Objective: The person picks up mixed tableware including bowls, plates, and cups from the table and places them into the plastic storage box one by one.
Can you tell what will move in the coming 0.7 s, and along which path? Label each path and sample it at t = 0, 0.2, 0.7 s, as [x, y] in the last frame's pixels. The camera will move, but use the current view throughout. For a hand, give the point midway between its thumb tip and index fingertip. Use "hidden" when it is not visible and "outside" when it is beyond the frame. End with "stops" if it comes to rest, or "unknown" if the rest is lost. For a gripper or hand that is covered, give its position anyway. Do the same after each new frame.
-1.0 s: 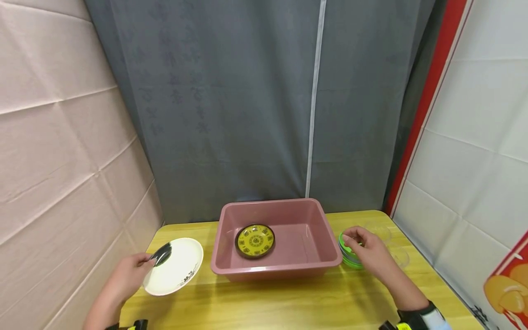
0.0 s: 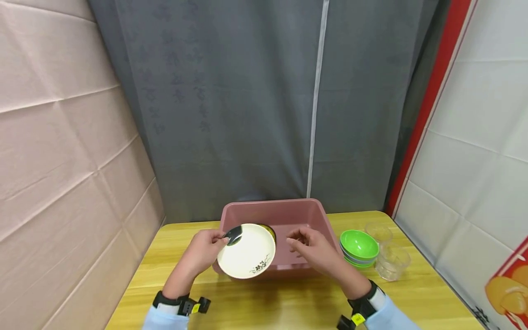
white plate with black patch and floral print: [247, 250] [254, 249] [267, 248]
left hand: [227, 242] [235, 240] [248, 243]

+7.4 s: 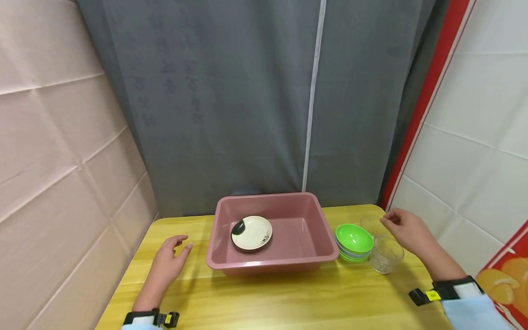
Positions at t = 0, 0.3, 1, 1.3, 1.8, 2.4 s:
right hand: [385, 223] [398, 238] [399, 248] [400, 249] [401, 252] unknown

